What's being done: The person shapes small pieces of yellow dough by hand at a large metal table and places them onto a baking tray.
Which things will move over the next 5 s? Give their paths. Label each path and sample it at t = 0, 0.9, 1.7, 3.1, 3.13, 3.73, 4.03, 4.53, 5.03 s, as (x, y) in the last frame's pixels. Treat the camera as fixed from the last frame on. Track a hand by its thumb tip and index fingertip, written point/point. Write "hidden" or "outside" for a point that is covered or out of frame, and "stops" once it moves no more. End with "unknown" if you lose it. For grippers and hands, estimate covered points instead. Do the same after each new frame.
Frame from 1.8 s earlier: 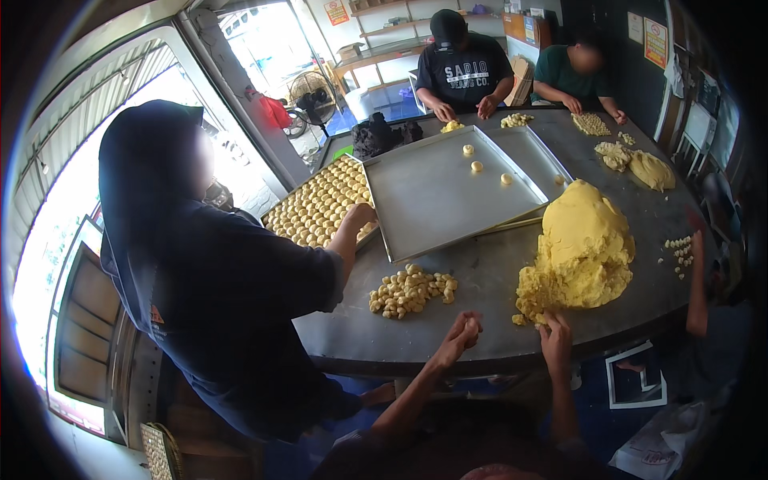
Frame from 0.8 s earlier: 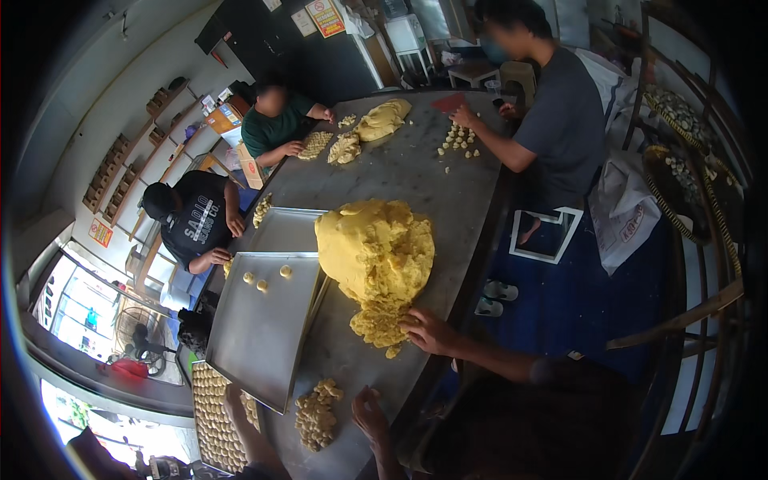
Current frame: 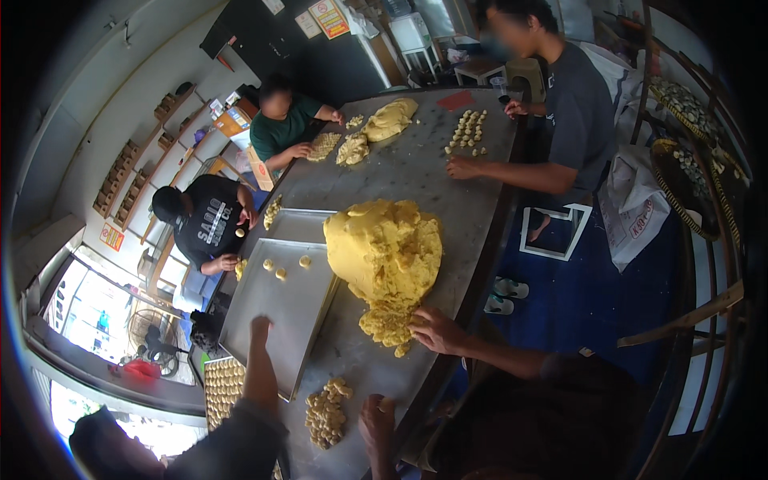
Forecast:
small yellow dough ball: hidden hidden (319, 401) hidden hidden hidden (387, 389) (383, 379) (387, 366)
left hand: (384, 401)/(379, 400) (340, 401)/(333, 402) (321, 395)/(317, 395) (372, 371)/(364, 374) (375, 370)/(364, 372) (372, 372)/(366, 375) (374, 383)/(367, 384) (378, 376)/(375, 374) (385, 372)/(389, 365)
right hand: (414, 338)/(408, 328) (415, 335)/(408, 328) (423, 331)/(413, 328) (428, 330)/(417, 325) (427, 331)/(416, 327) (443, 329)/(435, 317) (445, 319)/(435, 312) (420, 337)/(407, 323) (398, 374)/(389, 371)

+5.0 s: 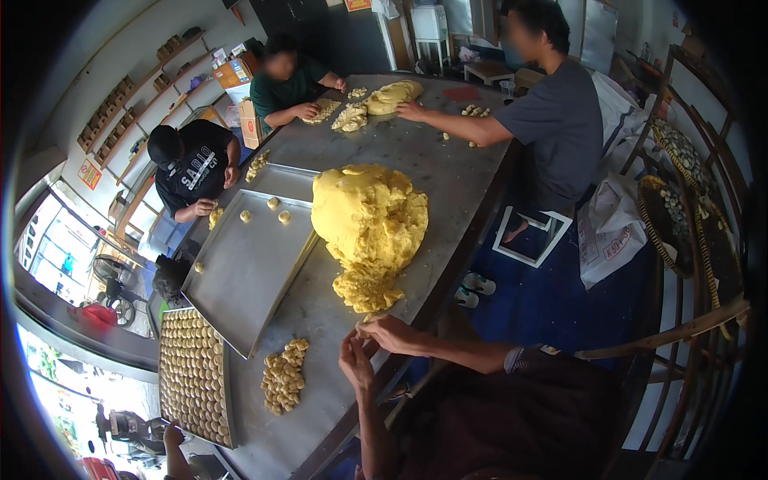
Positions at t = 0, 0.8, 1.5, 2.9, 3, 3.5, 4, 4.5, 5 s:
small yellow dough ball: (361, 328) (359, 353) (340, 351) (241, 282) (235, 270) (198, 277) stops
left hand: (355, 336)/(360, 330) (374, 344)/(363, 343) (335, 349)/(345, 346) (290, 355)/(279, 343) (302, 353)/(295, 343) (287, 343)/(285, 344) (299, 352)/(296, 351) (324, 365)/(315, 354) (347, 329)/(338, 329)
right hand: (367, 341)/(358, 337) (361, 345)/(353, 331) (398, 307)/(390, 300) (403, 306)/(393, 294) (410, 293)/(402, 277) (405, 292)/(394, 278) (401, 297)/(394, 293) (416, 294)/(405, 283) (414, 288)/(409, 284)

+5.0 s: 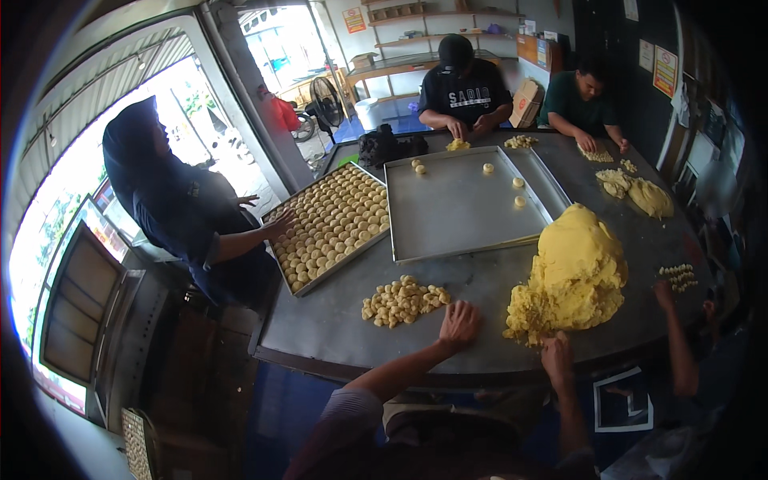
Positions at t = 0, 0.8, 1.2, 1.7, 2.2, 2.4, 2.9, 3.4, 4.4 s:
small yellow dough ball: hidden hidden (485, 331) (491, 331) (477, 344) (474, 348) (471, 334) (464, 311) (449, 263)
left hand: (482, 323)/(476, 315) (462, 343)/(463, 332) (478, 324)/(476, 320) (479, 329)/(483, 326) (483, 350)/(483, 336) (482, 353)/(485, 341) (474, 327)/(475, 339) (471, 342)/(473, 333) (445, 290)/(440, 274)
right hand: (546, 349)/(546, 343) (556, 352)/(556, 340) (518, 347)/(519, 331) (495, 338)/(491, 327) (479, 347)/(479, 336) (481, 345)/(484, 323) (526, 343)/(544, 321) (536, 355)/(537, 340) (543, 338)/(549, 320)

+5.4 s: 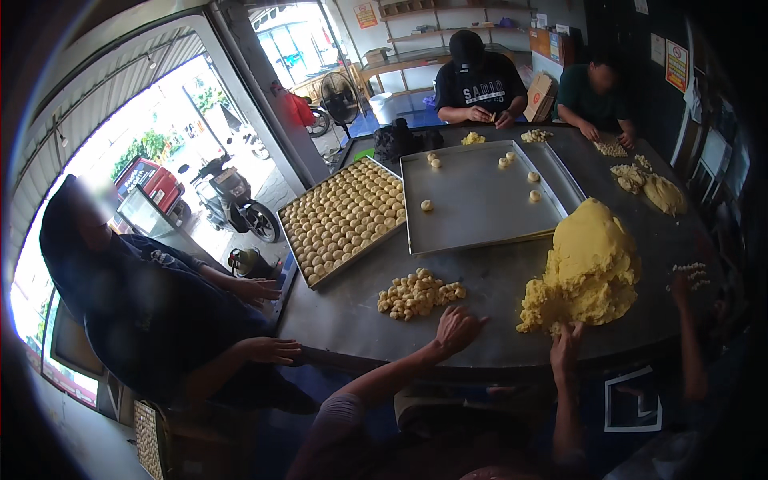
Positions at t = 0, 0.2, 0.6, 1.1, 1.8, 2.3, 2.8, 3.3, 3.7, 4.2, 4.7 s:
small yellow dough ball: hidden hidden hidden (469, 328) (506, 329) (490, 338) (476, 337) (464, 334) (460, 328) (465, 329) (457, 226)
left hand: (478, 326)/(476, 321) (487, 309)/(483, 300) (485, 303)/(483, 294) (470, 336)/(469, 325) (500, 331)/(498, 327) (498, 345)/(494, 333) (490, 333)/(482, 336) (471, 323)/(473, 332) (464, 324)/(464, 318) (471, 307)/(468, 303) (444, 294)/(452, 276)
right hand: (557, 340)/(563, 318) (552, 346)/(556, 328) (549, 341)/(548, 331) (550, 364)/(557, 340) (510, 336)/(509, 322) (491, 348)/(493, 334) (520, 320)/(521, 297) (529, 323)/(529, 314) (534, 336)/(539, 328) (542, 337)/(548, 328) (533, 336)/(533, 325)

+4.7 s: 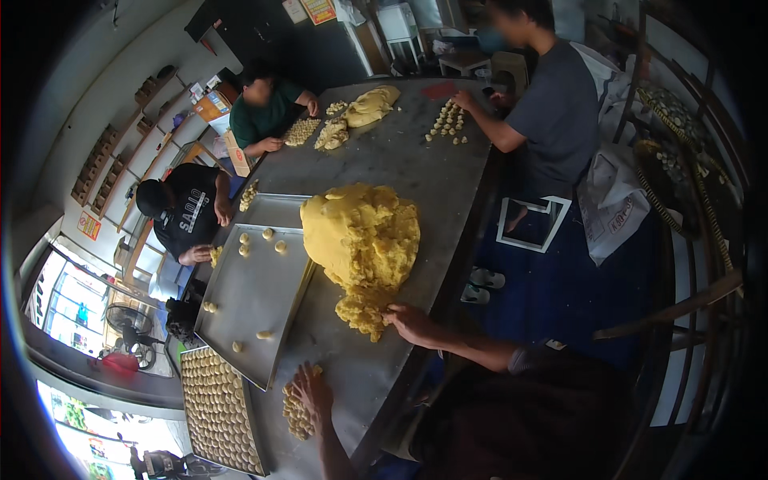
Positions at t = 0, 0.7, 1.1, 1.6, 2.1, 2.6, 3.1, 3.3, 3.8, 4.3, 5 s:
small yellow dough ball: (264, 335) (244, 344) stops
small yellow dough ball: hidden hidden hidden hidden hidden (360, 353) (363, 365) (368, 365) (375, 357) (354, 358) (229, 355)
left hand: (316, 379)/(303, 365) (289, 379)/(295, 375) (356, 381)/(350, 374) (346, 356)/(337, 356) (355, 383)/(343, 376) (351, 357)/(352, 352) (370, 360)/(364, 358) (378, 361)/(365, 359) (387, 360)/(378, 358) (347, 360)/(359, 357) (324, 370)/(326, 371)
right hand: (394, 321)/(384, 317) (397, 325)/(385, 317) (397, 319)/(396, 318) (410, 336)/(399, 324) (411, 314)/(402, 299) (381, 338)/(372, 329) (368, 369)/(354, 365) (368, 370)/(363, 366) (375, 364)/(356, 352) (371, 308)/(363, 297) (397, 317)/(394, 312)

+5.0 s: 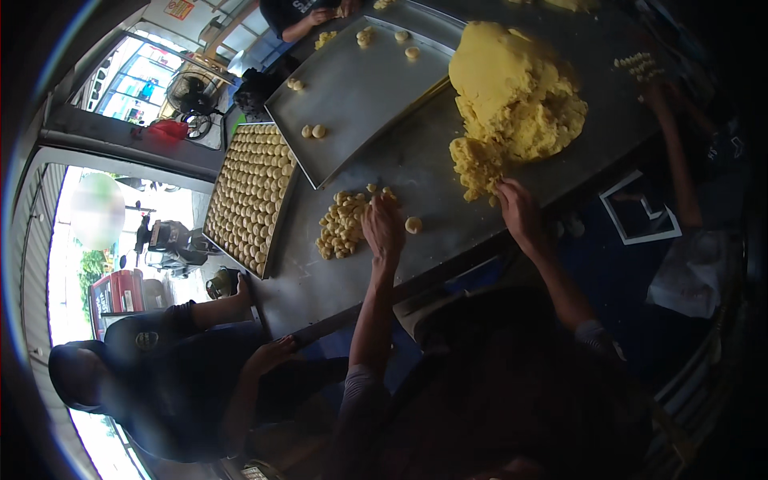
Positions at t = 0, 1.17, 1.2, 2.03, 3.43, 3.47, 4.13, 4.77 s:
small yellow dough ball: hidden hidden hidden hidden (465, 199) (463, 202) (431, 226) (448, 217)
left hand: (393, 198)/(392, 200) (390, 213)/(390, 206) (401, 223)/(402, 216) (419, 201)/(411, 191) (455, 204)/(459, 198) (453, 204)/(456, 199) (448, 226)/(437, 217) (458, 229)/(453, 214)
right hand: (500, 192)/(499, 185) (492, 196)/(493, 170) (494, 194)/(494, 168) (506, 190)/(506, 183) (473, 213)/(466, 199) (469, 213)/(462, 198) (440, 228)/(434, 222) (451, 221)/(446, 205)

